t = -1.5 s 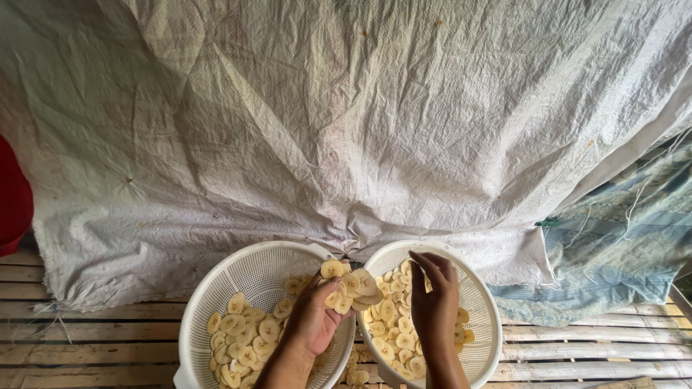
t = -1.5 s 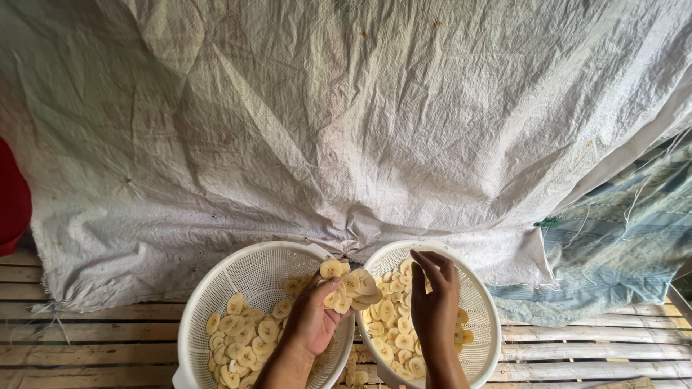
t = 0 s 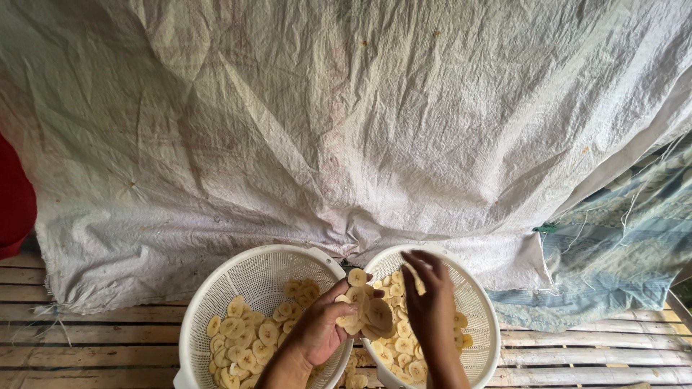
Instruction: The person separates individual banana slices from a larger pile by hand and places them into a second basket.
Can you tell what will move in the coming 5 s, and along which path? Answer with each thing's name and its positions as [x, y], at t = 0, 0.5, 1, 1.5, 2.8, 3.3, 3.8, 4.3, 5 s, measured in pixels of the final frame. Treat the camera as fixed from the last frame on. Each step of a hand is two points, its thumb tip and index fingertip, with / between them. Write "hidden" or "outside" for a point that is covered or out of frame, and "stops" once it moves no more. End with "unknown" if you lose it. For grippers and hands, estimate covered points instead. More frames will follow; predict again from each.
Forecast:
handful of banana slices: [363, 307] [360, 304] [360, 301] [350, 296] [350, 293] [348, 296] [345, 296] [328, 287] [337, 288]
left hand: [354, 306]/[368, 281] [330, 280]/[359, 279] [338, 285]/[357, 266] [347, 297]/[347, 265] [342, 289]/[343, 263] [342, 287]/[344, 270] [338, 287]/[339, 270] [322, 276]/[320, 262] [345, 285]/[345, 272]
right hand: [403, 269]/[402, 252] [385, 276]/[385, 261] [400, 271]/[397, 261] [368, 305]/[370, 284] [403, 277]/[403, 260] [382, 282]/[381, 279] [403, 277]/[394, 283] [343, 308]/[347, 296] [360, 291]/[362, 281]

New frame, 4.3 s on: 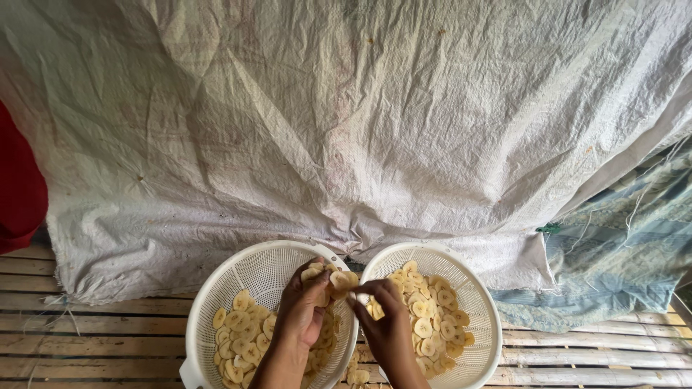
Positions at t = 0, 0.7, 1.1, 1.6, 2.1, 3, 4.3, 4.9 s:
handful of banana slices: [331, 283] [340, 284] [341, 287] [350, 290] [349, 292] [335, 289] [349, 288] [348, 290]
left hand: [326, 273]/[324, 259] [348, 282]/[348, 268] [342, 282]/[339, 263] [346, 285]/[349, 273] [349, 286]/[349, 273] [322, 271]/[340, 268] [328, 278]/[351, 264] [326, 277]/[347, 260]
right hand: [346, 304]/[350, 292] [362, 288]/[364, 278] [392, 285]/[389, 273] [372, 290]/[371, 281] [400, 278]/[402, 268] [413, 278]/[407, 272] [342, 315]/[347, 287] [412, 281]/[420, 266]

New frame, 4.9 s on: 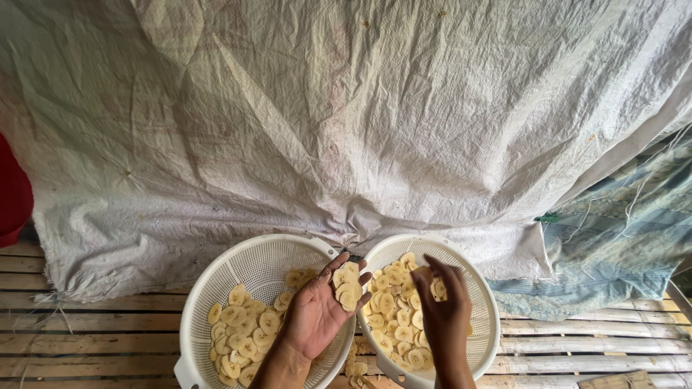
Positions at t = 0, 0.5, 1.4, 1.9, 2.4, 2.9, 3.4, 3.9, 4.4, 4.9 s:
left hand: [324, 274]/[346, 256] [330, 274]/[345, 253] [328, 272]/[345, 256] [340, 281]/[352, 257] [335, 277]/[351, 259] [344, 295]/[345, 258] [350, 296]/[352, 254] [345, 303]/[348, 259] [352, 294]/[353, 264] [357, 298]/[357, 262]
right hand: [413, 276]/[421, 260] [366, 309]/[367, 297] [405, 275]/[399, 272] [357, 298]/[357, 274] [421, 271]/[423, 266] [354, 290]/[356, 274] [380, 281]/[383, 265] [405, 282]/[401, 257] [375, 293]/[378, 285] [365, 292]/[368, 274]

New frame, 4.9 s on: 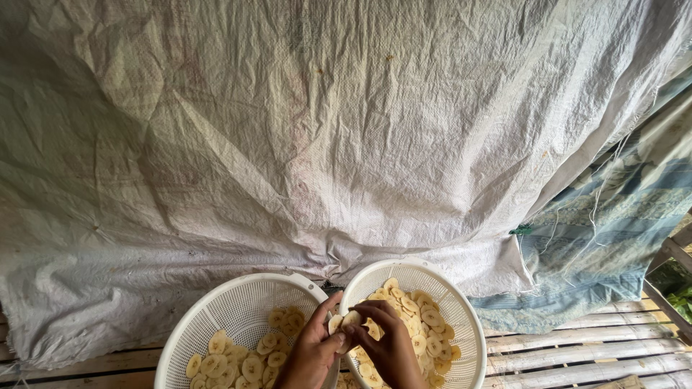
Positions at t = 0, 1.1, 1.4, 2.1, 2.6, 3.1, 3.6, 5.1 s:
handful of banana slices: hidden hidden hidden hidden [293, 364] [295, 348] [312, 329] [316, 335]
left hand: [342, 335]/[340, 297] [328, 321]/[339, 306] [330, 319]/[336, 312] [291, 326]/[278, 313] [295, 388]/[283, 361] [299, 363]/[302, 357] [302, 327]/[319, 324] [322, 345]/[324, 327]
right hand: [349, 329]/[351, 309] [362, 332]/[363, 310] [378, 318]/[375, 302] [412, 298]/[405, 285] [321, 379]/[320, 345] [333, 359]/[326, 341] [323, 346]/[324, 318] [353, 322]/[348, 315]

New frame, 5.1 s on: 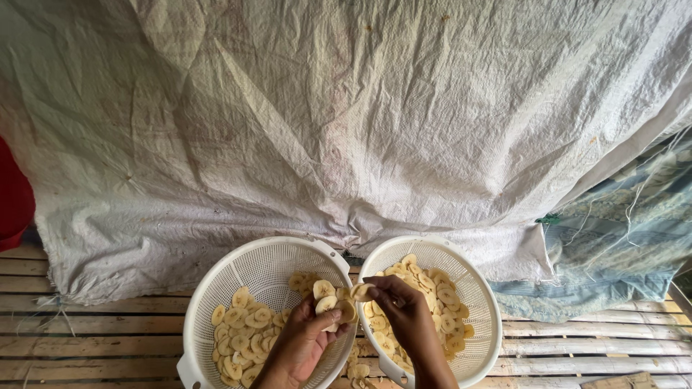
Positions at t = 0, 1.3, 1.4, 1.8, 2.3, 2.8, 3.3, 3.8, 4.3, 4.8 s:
left hand: [338, 313]/[340, 296] [341, 308]/[344, 300] [341, 309]/[346, 302] [330, 302]/[338, 300] [327, 301]/[336, 297] [333, 304]/[336, 292] [340, 307]/[342, 299] [348, 314]/[345, 299] [350, 318]/[348, 303] [343, 312]/[346, 298]
right hand: [371, 294]/[365, 287] [370, 297]/[370, 286] [355, 304]/[352, 291] [399, 279]/[397, 272] [348, 321]/[346, 308] [394, 286]/[393, 273] [354, 308]/[352, 301] [408, 278]/[403, 276] [412, 278]/[407, 277] [394, 289]/[390, 285]

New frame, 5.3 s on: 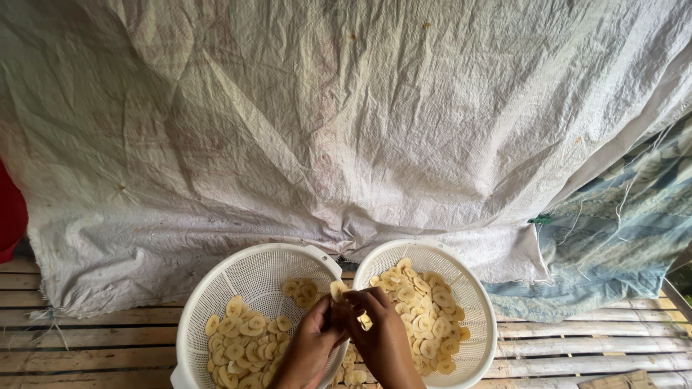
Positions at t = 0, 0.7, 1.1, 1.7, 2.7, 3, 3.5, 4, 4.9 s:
handful of banana slices: [338, 297] [338, 303] [342, 305] [345, 312] [335, 304] [334, 300] stops
left hand: [344, 322]/[347, 297] [337, 313]/[346, 301] [336, 317]/[347, 298] [339, 321]/[350, 302] [327, 305]/[339, 292] [332, 309]/[336, 290] [333, 306]/[333, 287] [334, 310]/[339, 291] [331, 305]/[340, 289]
right hand: [344, 314]/[346, 296] [354, 311]/[350, 298] [392, 286]/[384, 273] [410, 272]/[407, 262] [414, 277]/[410, 266] [349, 333]/[345, 306] [389, 288]/[392, 278] [393, 283]/[390, 273] [392, 288]/[384, 276]

